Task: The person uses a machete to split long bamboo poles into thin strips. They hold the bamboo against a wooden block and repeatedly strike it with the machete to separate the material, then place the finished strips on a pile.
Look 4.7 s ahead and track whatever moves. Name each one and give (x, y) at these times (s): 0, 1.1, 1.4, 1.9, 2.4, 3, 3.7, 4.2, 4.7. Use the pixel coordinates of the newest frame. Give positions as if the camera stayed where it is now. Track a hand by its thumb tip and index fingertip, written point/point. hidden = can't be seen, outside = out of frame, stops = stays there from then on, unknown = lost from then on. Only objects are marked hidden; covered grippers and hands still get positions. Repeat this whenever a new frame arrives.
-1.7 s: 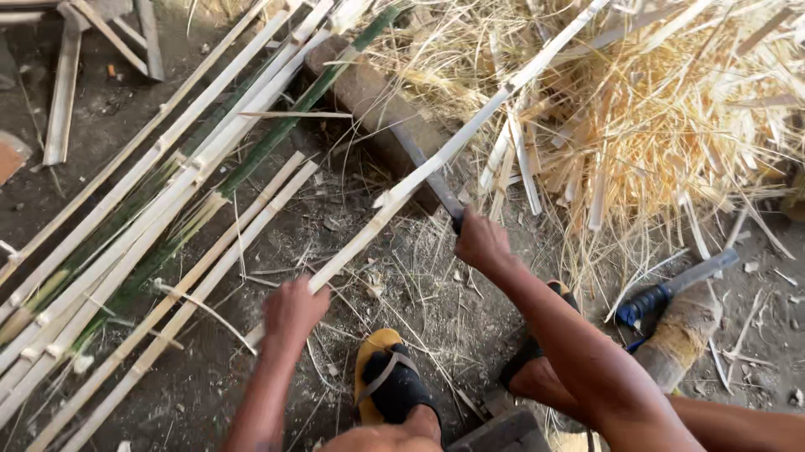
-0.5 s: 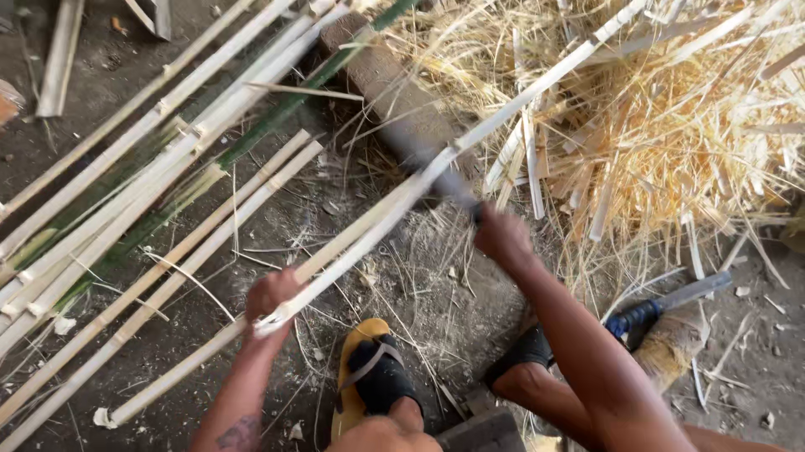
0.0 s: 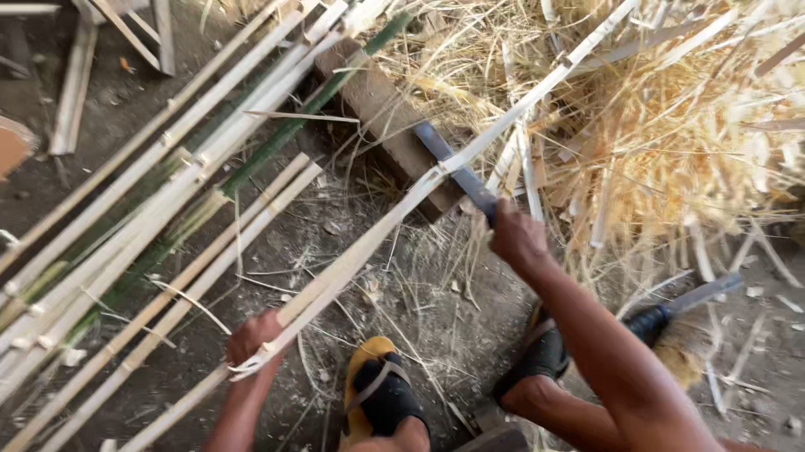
machete with black handle: (463, 176) (450, 178) (489, 154) (444, 186) (480, 171) (474, 160) (479, 146) (430, 200) (368, 256)
long pale bamboo slat: (371, 239) (359, 235) (331, 252) (351, 246) (343, 266) (344, 253) (342, 253) (339, 273) (322, 292)
left hand: (290, 311)/(282, 315) (289, 299)/(278, 298) (266, 316)/(255, 312) (312, 290)/(306, 297) (281, 314)/(270, 309) (294, 303)/(288, 305) (339, 269)/(325, 261) (309, 297)/(300, 307) (301, 314)/(290, 320)
right hand: (489, 232)/(493, 215) (473, 232)/(473, 225) (503, 216)/(502, 211) (482, 234)/(480, 230) (511, 223)/(515, 211) (492, 212)/(495, 207) (492, 214)/(497, 206) (460, 247)/(458, 241) (441, 266)/(439, 259)

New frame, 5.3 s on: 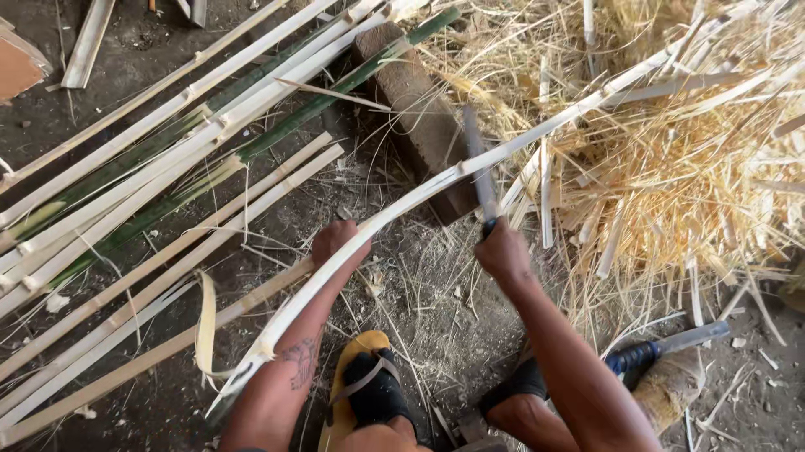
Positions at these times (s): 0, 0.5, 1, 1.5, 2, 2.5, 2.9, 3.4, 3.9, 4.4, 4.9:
machete with black handle: (482, 178) (443, 195) (480, 187) (405, 244) (382, 262) (479, 173) (484, 173) (430, 224) (492, 191) (501, 157) (511, 175)
long pale bamboo slat: (358, 236) (334, 242) (357, 237) (352, 264) (336, 270) (325, 255) (320, 232) (329, 256) (312, 281) (292, 270) (329, 265)
left hand: (362, 237)/(349, 241) (274, 284)/(265, 288) (341, 263)/(329, 248) (325, 275)/(317, 282) (296, 290)/(288, 295) (327, 266)/(316, 273) (321, 251)/(311, 247) (322, 264)/(313, 270) (291, 287)/(284, 292) (281, 296)/(267, 290) (322, 277)/(312, 284)
right hand: (485, 244)/(489, 239) (484, 250)/(486, 243) (497, 256)/(500, 246) (469, 270)/(474, 266) (462, 267)/(461, 257) (500, 236)/(509, 223) (502, 239)/(513, 228) (464, 269)/(467, 259) (507, 244)/(512, 241) (528, 239)/(532, 227) (516, 255)/(522, 244)

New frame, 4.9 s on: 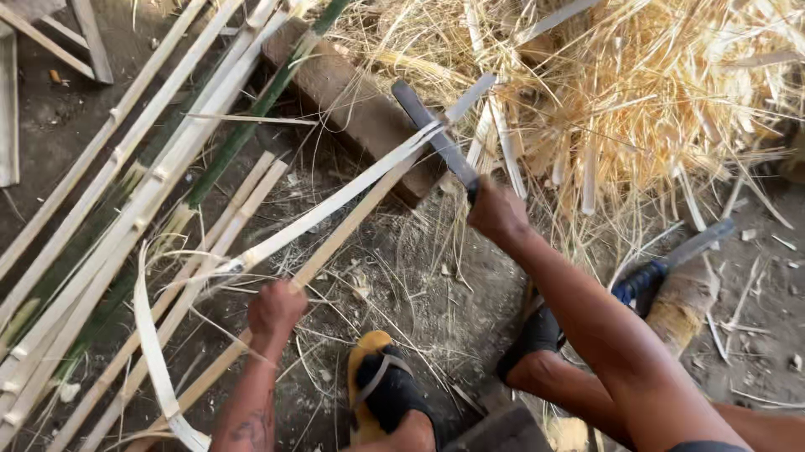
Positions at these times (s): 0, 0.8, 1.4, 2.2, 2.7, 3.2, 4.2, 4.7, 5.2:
machete with black handle: (443, 143) (454, 133) (506, 139) (446, 246) (479, 225) (450, 226) (431, 232) (438, 213) (432, 238)
long pale bamboo slat: (289, 289) (268, 319) (262, 313) (222, 287) stops
peeled white bamboo strip: (352, 191) (352, 191) (352, 191) (282, 171) (467, 133) (470, 111) stops
thin curved bamboo shaving: (151, 345) (151, 345) (151, 345) (151, 345) (151, 345) (348, 295) (318, 231) (435, 142) (381, 89)
bent bamboo shaving: (153, 442) (153, 442) (153, 442) (153, 442) (153, 442) (153, 442) (153, 442) (153, 442) (215, 356)
left hand: (298, 300)/(291, 309) (267, 327)/(261, 329) (268, 314)/(258, 316) (298, 176)/(294, 177) (402, 211)/(395, 206) (403, 220)/(401, 217) (337, 276)/(334, 269) (391, 216)/(386, 217) (396, 55)/(373, 10)
right hand: (473, 219)/(476, 207) (489, 177)/(491, 167) (514, 206)/(519, 198) (436, 296)/(450, 284) (468, 282)/(472, 272) (460, 269)/(463, 283) (440, 270)/(430, 279) (451, 267)/(454, 271) (444, 271)/(433, 283)

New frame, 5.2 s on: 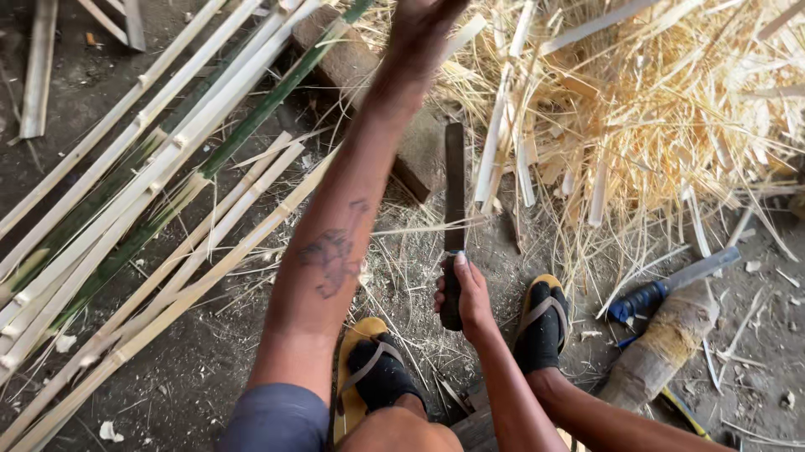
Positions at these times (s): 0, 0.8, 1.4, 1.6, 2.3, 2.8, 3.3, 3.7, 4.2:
machete with black handle: (454, 220) (472, 221) (449, 242) (457, 187) (536, 165) (485, 184) (498, 181) (475, 177) (422, 180)
long pale bamboo slat: (258, 236) (258, 236) (258, 236) (258, 236) (273, 207) (380, 183) (375, 168) (383, 153) (438, 113)
thin curved bamboo shaving: (468, 31) (591, 91) stops
bent bamboo shaving: (244, 297) (301, 224) (330, 194) (453, 106) (596, 92) hidden hidden hidden hidden
left hand: (455, 23)/outside (414, 183)/(411, 189) (476, 151)/(465, 151) (636, 185)/(680, 161) (287, 223)/(271, 195) (453, 138)/(448, 107) (327, 223)/(319, 227) (349, 215)/(302, 169) (379, 202)/(355, 162)
right hand: (461, 254)/(448, 265) (463, 260)/(456, 268) (453, 257)/(447, 271) (460, 236)/(453, 252) (539, 198)/(542, 198) (474, 222)/(479, 217) (474, 232)/(488, 219) (465, 243)/(491, 219) (445, 250)/(467, 228)

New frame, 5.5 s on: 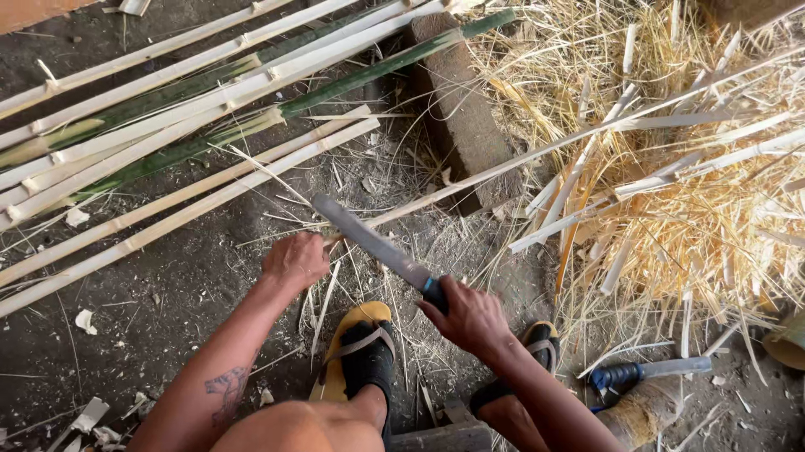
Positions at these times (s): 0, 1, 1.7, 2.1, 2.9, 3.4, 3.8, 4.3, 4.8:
machete with black handle: (384, 251) (433, 198) (428, 214) (476, 185) (548, 170) (448, 186) (488, 166) (552, 153) (482, 180)
long pale bamboo slat: (541, 153) (531, 142) (527, 148) (563, 132) (533, 149) (541, 136) (538, 139) (524, 141) (456, 172)
left hand: (317, 248)/(313, 249) (326, 230)/(317, 243) (289, 241)/(277, 253) (340, 215)/(322, 216) (292, 237)/(284, 246) (330, 222)/(325, 234) (313, 222)/(303, 238) (304, 239)/(286, 232) (302, 233)/(295, 243)
right hand: (438, 284)/(460, 280) (433, 264)/(453, 267) (477, 255)/(492, 254) (477, 243)/(494, 253) (530, 218)/(541, 234) (444, 256)/(463, 260) (480, 231)/(495, 240) (554, 197)/(573, 209) (511, 229)/(524, 232)

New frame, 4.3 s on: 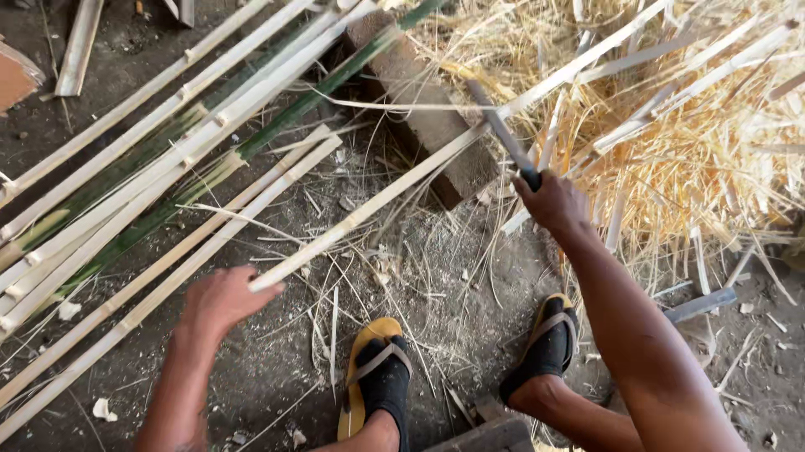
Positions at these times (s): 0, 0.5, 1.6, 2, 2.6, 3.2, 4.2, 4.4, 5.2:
machete with black handle: (506, 138) (443, 182) (355, 252) (369, 253) (369, 234) (482, 153) (446, 180) (392, 238) (378, 233)
long pale bamboo slat: (472, 136) (414, 182) (432, 164) (418, 179) (411, 179) (378, 203) (389, 205) (389, 205) (371, 211)
left hand: (285, 283)/(266, 280) (281, 278)/(277, 288) (313, 254)/(303, 271) (291, 270)/(277, 284) (288, 267)/(274, 288) (249, 293)/(228, 315) (316, 254)/(308, 257) (289, 270)/(285, 284) (328, 248)/(324, 256)
right hand: (519, 180)/(540, 187) (483, 224)/(498, 222) (420, 285)/(436, 276) (434, 275)/(451, 269) (425, 275)/(440, 265) (480, 213)/(499, 210) (462, 247)/(477, 248) (457, 267)/(469, 255) (415, 281)/(434, 271)

